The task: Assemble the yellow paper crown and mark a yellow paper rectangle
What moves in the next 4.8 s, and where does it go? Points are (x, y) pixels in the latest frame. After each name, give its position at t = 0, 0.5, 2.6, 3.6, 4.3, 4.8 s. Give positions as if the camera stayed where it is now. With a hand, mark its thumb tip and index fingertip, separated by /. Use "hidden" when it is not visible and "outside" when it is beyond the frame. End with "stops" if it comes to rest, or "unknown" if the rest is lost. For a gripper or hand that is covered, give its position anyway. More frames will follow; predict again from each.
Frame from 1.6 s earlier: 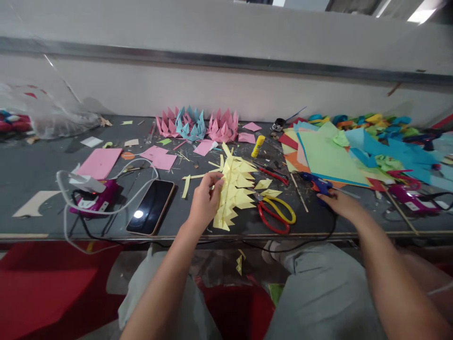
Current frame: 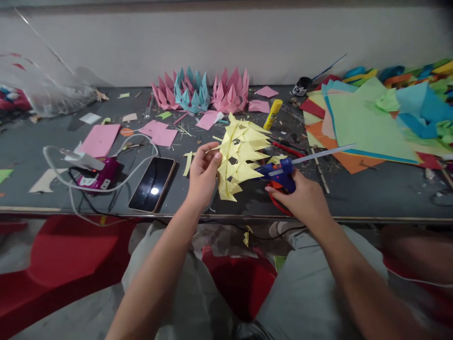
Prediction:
blue hot glue gun: (279, 172) (278, 175) (358, 156) (353, 162) stops
folded yellow paper piece: (282, 172) (282, 172) (282, 172) (280, 183) (266, 195) hidden
right hand: (269, 187)/(279, 174) (274, 187)/(274, 177) (359, 158)/(362, 157) (283, 193)/(280, 178) (258, 192)/(259, 182) (253, 180)/(245, 179)

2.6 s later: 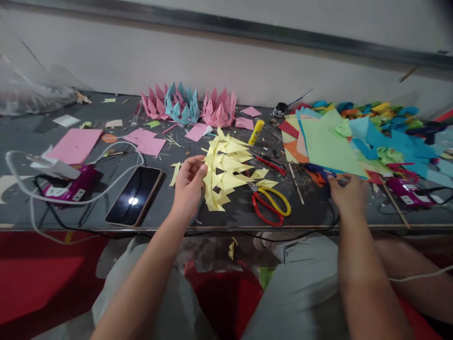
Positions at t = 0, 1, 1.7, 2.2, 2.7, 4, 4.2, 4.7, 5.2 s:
yellow paper crown: (225, 170) (224, 168) (223, 168) (226, 169) (227, 168) (234, 170) stops
folded yellow paper piece: (267, 184) (262, 195) (248, 206) hidden hidden hidden hidden hidden hidden
left hand: (207, 166)/(204, 161) (207, 167)/(204, 161) (207, 166)/(203, 161) (208, 165)/(204, 161) (208, 164)/(205, 160) (217, 169)/(213, 164) stops
right hand: (326, 175)/(329, 174) (266, 206)/(263, 191) (244, 205)/(245, 195) (239, 193)/(232, 192) (241, 196)/(230, 192) (239, 202)/(234, 199) (239, 202)/(233, 199) (238, 204)/(228, 196) (239, 204)/(228, 197)

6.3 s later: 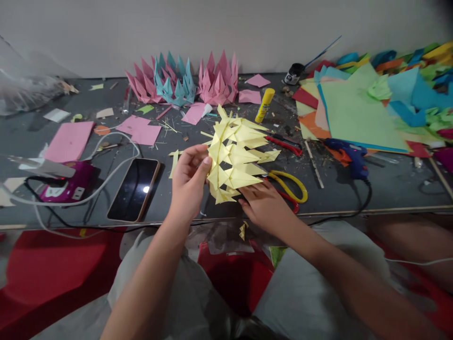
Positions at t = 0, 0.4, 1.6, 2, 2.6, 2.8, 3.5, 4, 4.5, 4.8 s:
yellow paper crown: (235, 155) (235, 166) (229, 176) (247, 180) (208, 173) (212, 176) (216, 194) (210, 197) (214, 174) (214, 180)
left hand: (211, 159)/(207, 150) (211, 173)/(211, 154) (198, 208)/(205, 205) (210, 209)/(211, 212) (186, 208)/(193, 198) (193, 215)/(201, 207) (197, 236)/(204, 233) (195, 242)/(203, 237) (194, 206)/(203, 203) (215, 241)/(223, 208)

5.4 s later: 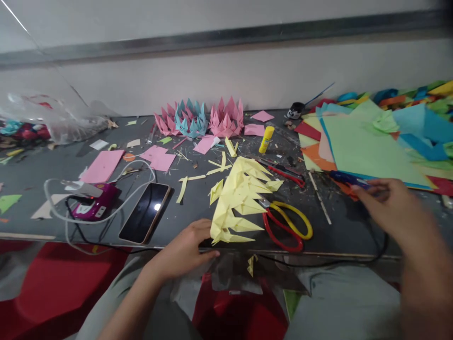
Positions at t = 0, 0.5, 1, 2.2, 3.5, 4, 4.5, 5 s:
yellow paper crown: (239, 198) (243, 203) (236, 204) (224, 195) (229, 196) stops
blue hot glue gun: (352, 182) (348, 183) (345, 184) (300, 191) (263, 193) (262, 192) (260, 195) (305, 181)
left hand: (220, 250)/(227, 241) (223, 250)/(227, 252) (216, 244)/(208, 260) (213, 238)/(200, 254) stops

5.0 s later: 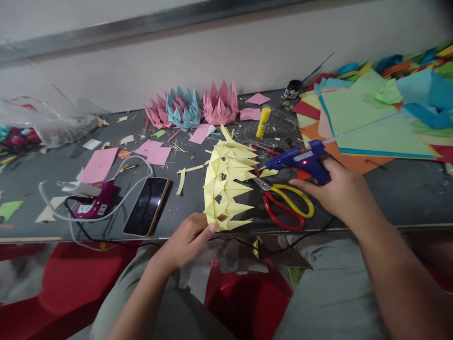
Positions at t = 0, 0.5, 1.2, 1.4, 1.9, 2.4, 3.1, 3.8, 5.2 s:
yellow paper crown: (227, 185) (227, 184) (228, 185) (231, 189) (231, 199) (230, 196) (229, 191) (233, 189) (229, 185)
blue hot glue gun: (303, 161) (343, 151) (315, 161) stops
folded yellow paper piece: (212, 182) (212, 182) (212, 182) (212, 182) (212, 182) (211, 188) (196, 144) (315, 167) (271, 182)
left hand: (217, 225)/(203, 243) (217, 224)/(205, 242) (216, 225)/(209, 243) (218, 229)/(212, 245) (219, 227)/(215, 244) unknown
right hand: (294, 178)/(307, 163) (341, 158)/(339, 163) (329, 159)/(326, 164) (330, 139)/(324, 145) (190, 166)/(184, 171) (213, 186)/(208, 186) (196, 143)/(197, 138) (304, 159)/(310, 156) (266, 184)/(263, 184)

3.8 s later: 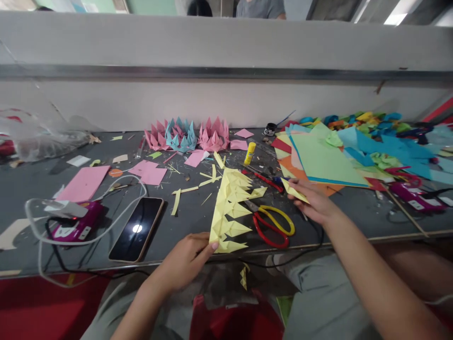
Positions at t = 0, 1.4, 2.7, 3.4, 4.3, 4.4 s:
folded yellow paper piece: (294, 192) (262, 204) (244, 206) (244, 204) hidden hidden
right hand: (286, 185)/(290, 183) (258, 205)/(255, 205) (240, 207)/(238, 204) (247, 209)/(241, 204) (241, 209)/(235, 207) (239, 211)/(233, 209)

